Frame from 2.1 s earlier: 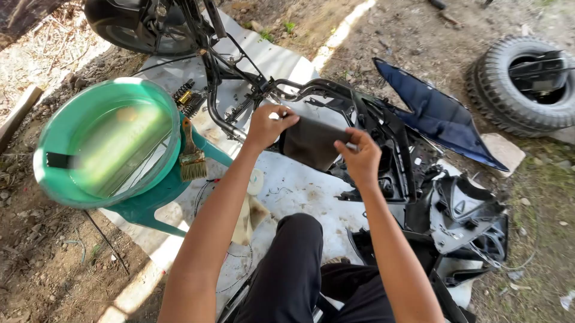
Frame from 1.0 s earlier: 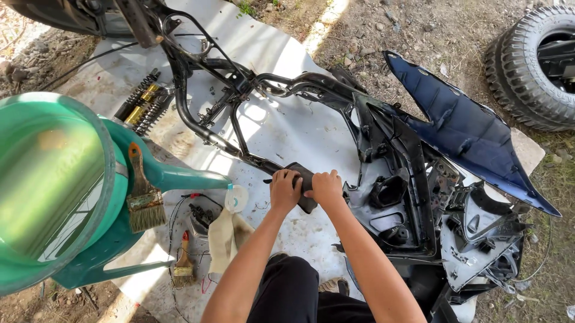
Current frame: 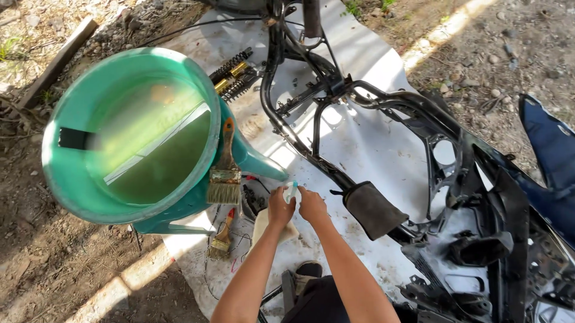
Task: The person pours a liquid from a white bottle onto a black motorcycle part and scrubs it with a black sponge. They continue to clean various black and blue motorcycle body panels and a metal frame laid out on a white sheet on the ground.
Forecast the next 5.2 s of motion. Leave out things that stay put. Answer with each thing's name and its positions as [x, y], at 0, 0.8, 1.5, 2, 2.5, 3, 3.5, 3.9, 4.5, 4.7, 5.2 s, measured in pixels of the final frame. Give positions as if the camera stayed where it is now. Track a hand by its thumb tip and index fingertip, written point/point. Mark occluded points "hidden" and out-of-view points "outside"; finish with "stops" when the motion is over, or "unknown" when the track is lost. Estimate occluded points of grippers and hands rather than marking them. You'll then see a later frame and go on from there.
white spray bottle with teal nozzle: [290, 195] [288, 201] [355, 240] outside [362, 306] outside outside [348, 317] [392, 291] [405, 287] [458, 288]
left hand: [293, 198]/[286, 187] [287, 199]/[284, 193] [405, 267]/[387, 243] outside [416, 305]/[430, 293] [400, 303]/[399, 295] [406, 309]/[403, 301] [405, 289]/[401, 282] [458, 267]/[445, 259] [471, 262]/[459, 258] [547, 275]/[535, 270]
right hand: [302, 204]/[299, 187] [300, 196]/[292, 177] [337, 256]/[372, 207] outside/[477, 293] [374, 315]/[380, 275] outside/[371, 296] outside/[374, 294] [366, 308]/[372, 277] [437, 272]/[416, 253] [441, 264]/[423, 247] [509, 271]/[483, 252]

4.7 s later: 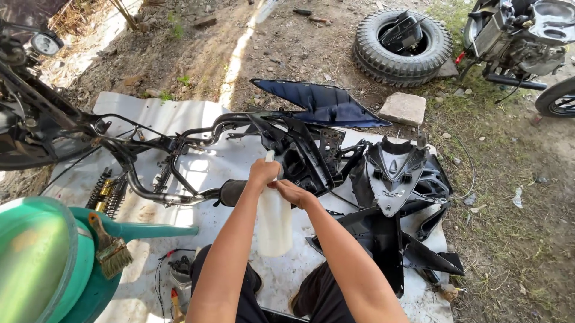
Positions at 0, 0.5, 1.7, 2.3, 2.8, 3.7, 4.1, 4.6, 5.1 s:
white spray bottle with teal nozzle: [274, 218] [299, 194] [280, 190] [347, 194] [332, 197] [313, 224] [316, 196] [264, 178] [205, 195]
left hand: [275, 168]/[275, 172] [311, 143]/[311, 146] [277, 135]/[280, 137] [373, 149]/[372, 146] [345, 144]/[342, 143] [321, 183]/[321, 183] [322, 152]/[322, 149] [245, 138]/[242, 132] [172, 185]/[165, 178]
right hand: [270, 184]/[266, 185] [303, 157]/[296, 160] [275, 152]/[270, 157] [359, 166]/[352, 169] [337, 166]/[331, 171] [313, 194]/[312, 198] [315, 169]/[311, 172] [245, 164]/[246, 156] [191, 205]/[187, 199]

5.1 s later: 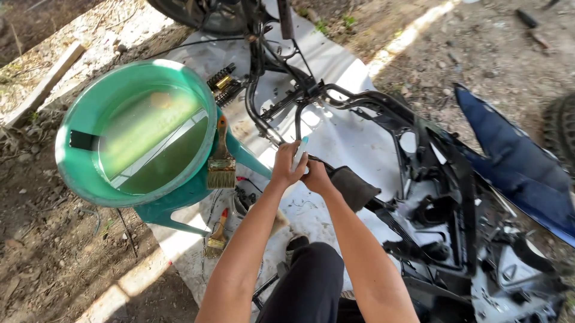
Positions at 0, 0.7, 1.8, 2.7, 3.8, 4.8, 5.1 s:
dark grey cleaning sponge cloth: [354, 188] [354, 188] [360, 202] [423, 223] [439, 258] [429, 245] [438, 255]
white spray bottle with teal nozzle: [300, 160] [287, 179] [286, 188] stops
left hand: [305, 154]/[302, 143] [294, 168]/[285, 151] [361, 190]/[354, 174] [426, 226]/[427, 212] [429, 258]/[448, 255] [433, 248]/[429, 236] [428, 258]/[426, 251]
right hand: [298, 175]/[298, 167] [288, 173]/[285, 164] [366, 195]/[372, 189] [450, 245]/[484, 231] [457, 265]/[469, 274] [459, 269]/[478, 273] [466, 265]/[488, 272]

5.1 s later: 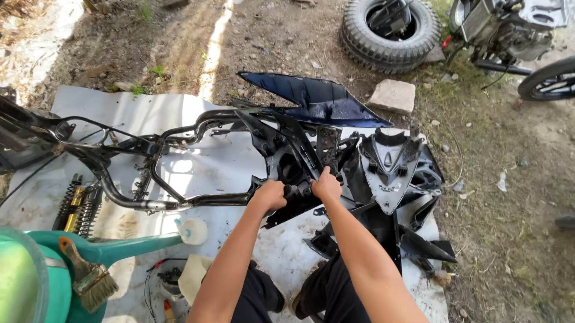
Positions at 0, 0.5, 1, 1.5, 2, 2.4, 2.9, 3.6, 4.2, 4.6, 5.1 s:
dark grey cleaning sponge cloth: [287, 192] [297, 213] [276, 214] [272, 197] [267, 222] [263, 197] [263, 227] [277, 200] [269, 195] [276, 209] [275, 204]
left hand: [280, 200]/[280, 196] [291, 217]/[304, 206] [271, 219]/[278, 212] [269, 202]/[273, 187] [259, 228]/[270, 218] [261, 202]/[264, 190] [253, 232]/[266, 221] [271, 198]/[274, 198] [262, 198]/[263, 195] [271, 213]/[281, 206] [270, 207]/[278, 196]
right hand: [310, 183]/[326, 175] [314, 180]/[329, 173] [309, 180]/[324, 162] [305, 180]/[316, 159] [304, 181]/[316, 159] [302, 176]/[313, 156] [304, 179]/[315, 157] [306, 180]/[310, 162] stops

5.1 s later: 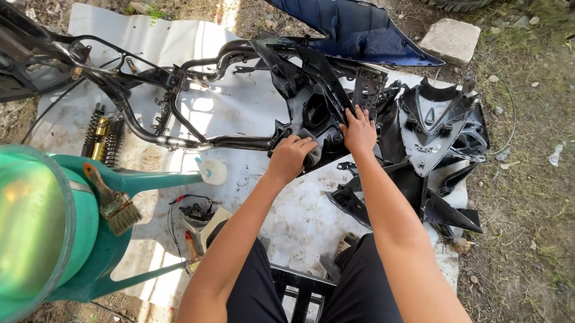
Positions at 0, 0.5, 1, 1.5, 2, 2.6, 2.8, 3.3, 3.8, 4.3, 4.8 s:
dark grey cleaning sponge cloth: [310, 153] [297, 167] [292, 160] [308, 137] [299, 156] [304, 149] [322, 123] [312, 144] [299, 151] [296, 167] [298, 129]
left hand: [303, 155]/[314, 144] [287, 172]/[302, 161] [287, 159]/[288, 156] [303, 138]/[306, 133] [302, 142]/[305, 135] [302, 141]/[302, 138] [326, 124]/[325, 112] [307, 139]/[314, 134] [294, 155]/[300, 144] [290, 168]/[300, 161] [292, 129]/[295, 122]

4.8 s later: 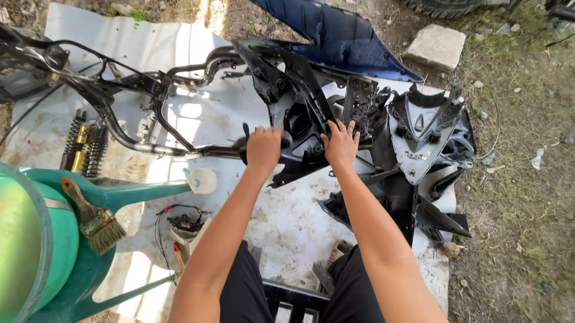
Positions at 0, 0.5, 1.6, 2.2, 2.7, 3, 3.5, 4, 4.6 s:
dark grey cleaning sponge cloth: [281, 142] [264, 153] [306, 149] [294, 148] [301, 159] [310, 143] [321, 165] [329, 161] [323, 160]
black and blue motorcycle fairing panel: [299, 97] [300, 95] [330, 104] [329, 105] [325, 109] [324, 100] [325, 97] stops
left hand: [275, 142]/[278, 134] [266, 148]/[258, 134] [296, 149]/[304, 144] [280, 155]/[282, 149] [288, 160]/[290, 156] [301, 151]/[300, 145] [320, 166]/[318, 158] [328, 164]/[332, 155] [315, 162]/[325, 153]
right hand: [323, 134]/[330, 120] [322, 135]/[339, 119] [357, 143]/[373, 127] [355, 147]/[370, 130] [353, 149]/[368, 133] [351, 150]/[366, 137] [342, 156]/[356, 145] [342, 155]/[342, 150] [342, 154]/[340, 150]

